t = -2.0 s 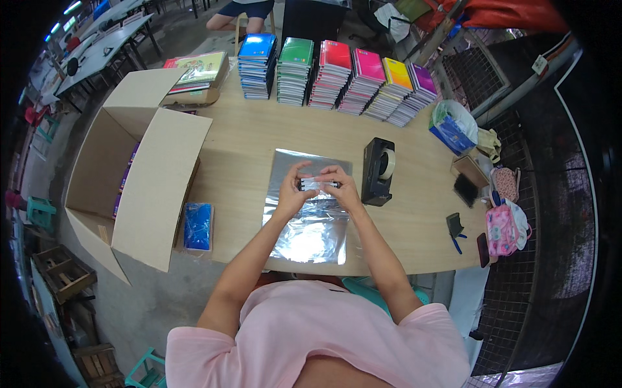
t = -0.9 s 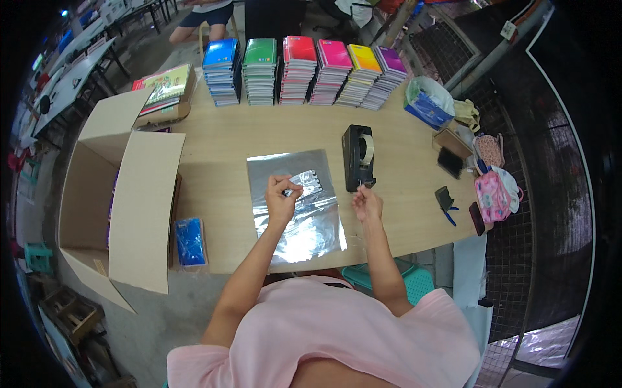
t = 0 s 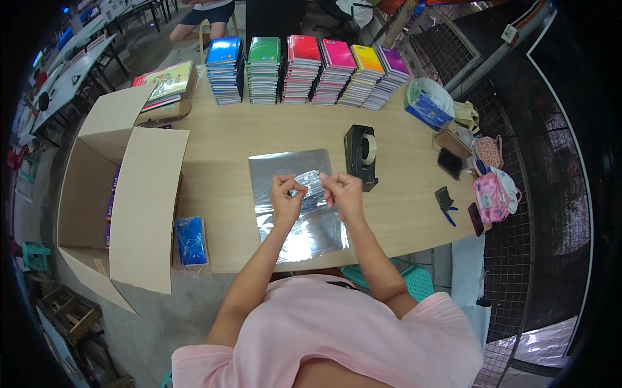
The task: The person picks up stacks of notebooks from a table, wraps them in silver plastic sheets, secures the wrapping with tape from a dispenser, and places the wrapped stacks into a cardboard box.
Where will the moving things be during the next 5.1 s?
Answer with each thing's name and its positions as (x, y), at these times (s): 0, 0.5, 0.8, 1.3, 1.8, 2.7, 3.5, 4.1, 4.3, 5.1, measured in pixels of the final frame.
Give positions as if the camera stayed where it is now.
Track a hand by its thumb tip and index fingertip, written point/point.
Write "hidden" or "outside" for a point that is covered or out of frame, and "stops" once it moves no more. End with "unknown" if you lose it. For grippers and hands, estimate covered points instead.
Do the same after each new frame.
plastic-wrapped notebook bundle: (309, 188) (306, 186) (307, 181) (306, 175) (300, 174) (306, 175) stops
left hand: (306, 191)/(303, 190) (311, 189)/(293, 158) (317, 188)/(314, 148) (290, 187)/(279, 157) (300, 196)/(283, 156) (296, 201)/(304, 181) (297, 214)/(321, 187) (301, 190)/(298, 173) (305, 182)/(299, 177) (307, 176)/(295, 167)
right hand: (322, 175)/(325, 187) (311, 193)/(317, 206) (298, 222)/(301, 230) (316, 194)/(325, 160) (299, 199)/(306, 162) (329, 150)/(332, 139) (306, 175)/(301, 169) (299, 175)/(302, 141) (301, 172)/(304, 142) (309, 163)/(308, 160)

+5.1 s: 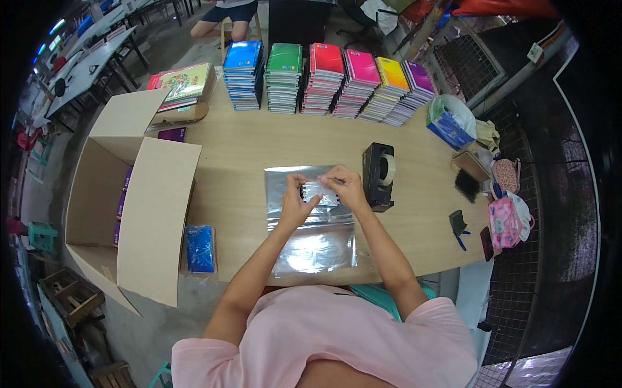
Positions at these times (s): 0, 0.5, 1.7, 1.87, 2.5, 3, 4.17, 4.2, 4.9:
plastic-wrapped notebook bundle: (320, 193) (320, 196) (323, 198) (321, 198) (317, 192) (328, 197) (178, 182) (179, 181) (169, 184)
left hand: (319, 195)/(308, 185) (318, 196)/(318, 188) (320, 200)/(322, 200) (322, 205)/(319, 186) (316, 205)/(314, 172) (321, 290)/(344, 266) (154, 288)/(140, 272) stops
right hand: (323, 181)/(322, 178) (325, 204)/(323, 201) (329, 199)/(330, 208) (328, 203)/(330, 212) (319, 205)/(331, 211) (341, 197)/(314, 199) (167, 197)/(165, 164) (168, 199)/(166, 165) (159, 182)/(149, 171)

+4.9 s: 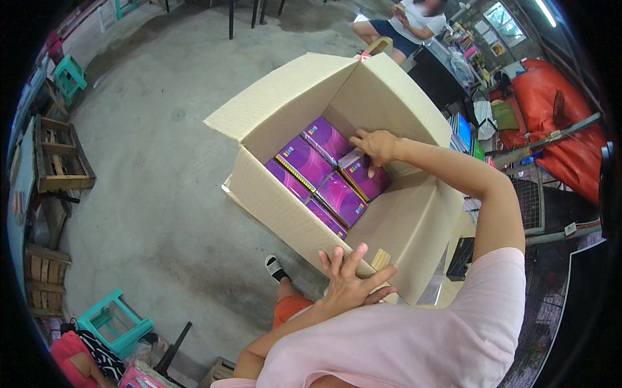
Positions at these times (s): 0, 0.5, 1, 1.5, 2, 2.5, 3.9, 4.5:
blue spiral notebooks: (464, 130) (464, 130) (464, 130) (464, 130) (464, 130) (454, 126) (455, 209) (455, 208)
green spiral notebooks: (481, 158) (481, 158) (481, 158) (481, 158) (481, 158) (481, 158) (456, 202) (458, 203)
left hand: (395, 286)/(396, 268) (390, 289)/(391, 270) (384, 296)/(378, 269) (486, 327)/(485, 321) (456, 135)/(454, 127) (443, 150)/(457, 137) (454, 196)/(455, 199) (459, 197)/(456, 197)
right hand: (368, 169)/(358, 148) (369, 169)/(362, 159) (361, 125)/(356, 107) (463, 287)/(455, 268) (480, 270)/(478, 257) (461, 127)/(470, 126) (492, 180)/(494, 175) (507, 177)/(509, 173)

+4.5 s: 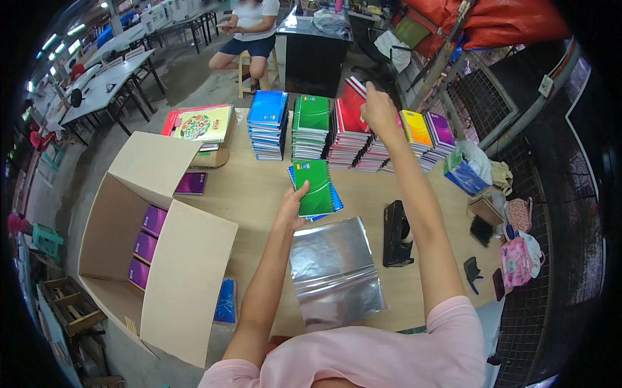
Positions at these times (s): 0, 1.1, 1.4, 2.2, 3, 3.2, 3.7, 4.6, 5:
blue spiral notebooks: (318, 194) (331, 197) (363, 200) (369, 208) hidden hidden hidden hidden (382, 320)
green spiral notebooks: (313, 187) (336, 203) (346, 206) (369, 211) hidden hidden hidden hidden hidden
red spiral notebooks: (354, 105) (336, 190) (363, 193) (372, 201) (386, 221) (388, 225) (381, 219) (392, 271) (376, 269)
pink spiral notebooks: hidden (385, 113) (352, 192) (368, 199) (375, 220) (379, 221) (375, 219) (387, 276) (374, 270)
yellow spiral notebooks: (416, 128) (416, 128) (416, 128) (423, 129) (385, 227) (371, 229) (371, 225) (372, 284) (365, 271)
purple spiral notebooks: (441, 130) (441, 130) (441, 130) (441, 130) (441, 130) (441, 130) (441, 127) (386, 299) (374, 277)
left hand: (306, 181)/(312, 179) (329, 187)/(327, 180) (335, 201)/(352, 196) (366, 202)/(363, 193) (364, 216)/(375, 214) (363, 227)/(372, 222) (364, 226)/(369, 218) (374, 305)/(368, 274) (358, 340)/(393, 314)
right hand: (368, 99)/(369, 92) (394, 137)/(394, 119) (348, 231)/(343, 205) (427, 144)/(425, 135) (404, 211)/(399, 210) (409, 174)/(403, 164) (445, 132)/(447, 127) (426, 255)/(405, 243) (385, 319)/(370, 315)

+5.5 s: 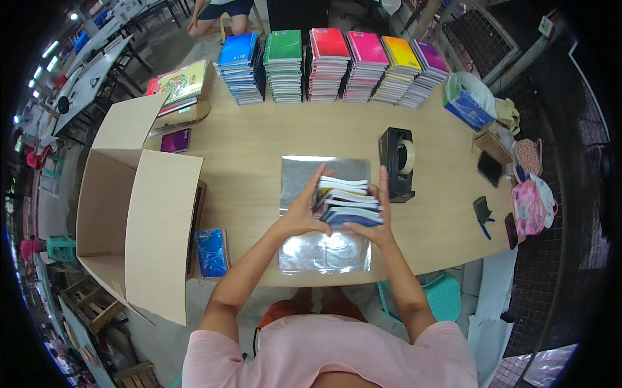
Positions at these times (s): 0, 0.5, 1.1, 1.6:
blue spiral notebooks: (350, 218) (329, 212) stops
green spiral notebooks: (349, 209) (329, 208) stops
red spiral notebooks: (348, 201) (328, 203) stops
pink spiral notebooks: (347, 194) (329, 197) (328, 198) (331, 202)
yellow spiral notebooks: (345, 187) (328, 192) (328, 194) (331, 197)
purple spiral notebooks: (344, 180) (323, 188) stops
left hand: (332, 234)/(322, 169) (335, 224)/(316, 182) stops
right hand: (345, 228)/(384, 169) (326, 224)/(347, 173) (328, 229)/(346, 178) (322, 222)/(342, 178)

